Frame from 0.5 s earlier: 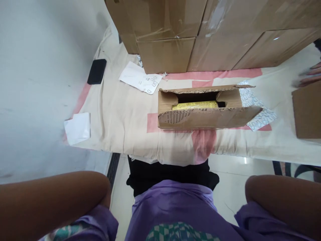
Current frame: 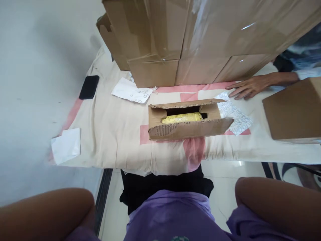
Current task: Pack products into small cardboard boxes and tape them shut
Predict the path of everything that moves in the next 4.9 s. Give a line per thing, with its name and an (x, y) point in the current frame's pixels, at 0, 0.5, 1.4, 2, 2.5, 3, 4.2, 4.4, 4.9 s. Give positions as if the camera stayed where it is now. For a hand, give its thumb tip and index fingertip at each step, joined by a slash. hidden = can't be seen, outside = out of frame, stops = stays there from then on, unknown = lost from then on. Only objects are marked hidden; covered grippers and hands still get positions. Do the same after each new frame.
folded blank white paper: (66, 146) (66, 146) (66, 146) (62, 143) (76, 183) (293, 96) hidden hidden hidden
white paper with handwriting: (132, 92) (134, 92) (118, 97) stops

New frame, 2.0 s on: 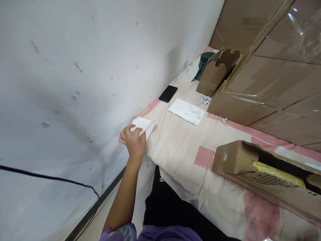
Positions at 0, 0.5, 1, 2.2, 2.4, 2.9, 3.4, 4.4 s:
long narrow cardboard box: (271, 182) (271, 182) (271, 182) (271, 182) (271, 182) (287, 184) (283, 179) (284, 164)
folded blank white paper: (142, 127) (188, 182) outside hidden hidden hidden hidden hidden
white tape dispenser: hidden hidden outside outside outside outside outside (315, 196)
left hand: (143, 134)/(142, 133) (172, 170)/(171, 169) (200, 150)/(196, 145) (200, 150)/(195, 144) (207, 157)/(205, 147) (251, 169)/(264, 161) (254, 183)/(264, 163) outside

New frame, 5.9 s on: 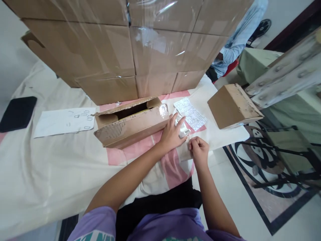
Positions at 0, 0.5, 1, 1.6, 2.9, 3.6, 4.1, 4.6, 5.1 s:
wider closed cardboard box: (233, 106) (231, 102) (215, 81) stops
left hand: (186, 136)/(185, 118) (184, 135)/(189, 127) (189, 137)/(195, 135) (140, 184)/(140, 187) (138, 121)/(143, 105) (134, 109)/(135, 102) (183, 153)/(185, 150) (200, 163)/(198, 164) (200, 163)/(198, 163)
right hand: (190, 140)/(195, 150) (230, 111)/(253, 110) (207, 101)/(208, 102) (152, 184)/(147, 189) (150, 113)/(145, 103) (148, 113)/(145, 103) (198, 111)/(194, 109) (190, 115)/(186, 115) (188, 114)/(185, 116)

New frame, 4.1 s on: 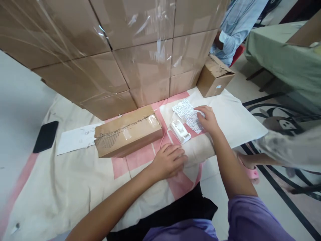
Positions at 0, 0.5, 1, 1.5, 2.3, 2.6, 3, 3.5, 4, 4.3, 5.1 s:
small blue-edged label sticker: hidden hidden hidden hidden hidden (194, 117) (198, 116) (194, 118) (196, 119) (196, 119) (192, 109)
left hand: (183, 161)/(186, 157) (206, 169)/(205, 171) (206, 169)/(205, 169) (207, 168)/(205, 170) (207, 168)/(205, 169) (207, 167)/(205, 169) (207, 168)/(205, 170) (207, 167)/(205, 169) (207, 167)/(205, 169) (207, 167)/(205, 170) (200, 159)/(201, 164)
right hand: (198, 113)/(193, 111) (191, 118)/(187, 118) (188, 117)/(186, 119) (187, 118)/(185, 120) (187, 119)/(188, 121) (190, 118)/(190, 118) (191, 116)/(194, 116) (190, 118)/(190, 120) (190, 120)/(190, 121) (190, 121)/(192, 122) (191, 112)/(194, 112)

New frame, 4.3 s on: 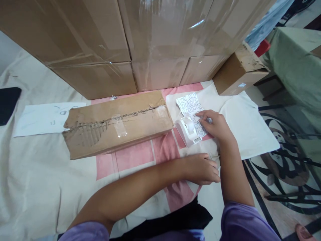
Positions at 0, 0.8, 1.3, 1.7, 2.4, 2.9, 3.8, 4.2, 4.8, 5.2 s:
long narrow cardboard box: (118, 124) (118, 124) (115, 124) (113, 123) (129, 137) (129, 136) (130, 132) (131, 131) stops
small blue-edged label sticker: (210, 120) (216, 107) (160, 128) (152, 113) (168, 138) (164, 137) (164, 134) stops
right hand: (201, 121)/(204, 122) (213, 111)/(216, 111) (163, 130)/(163, 129) (152, 119)/(158, 121) (166, 146)/(173, 140) (161, 142)/(167, 141) (161, 138)/(168, 137) (161, 138)/(168, 136) stops

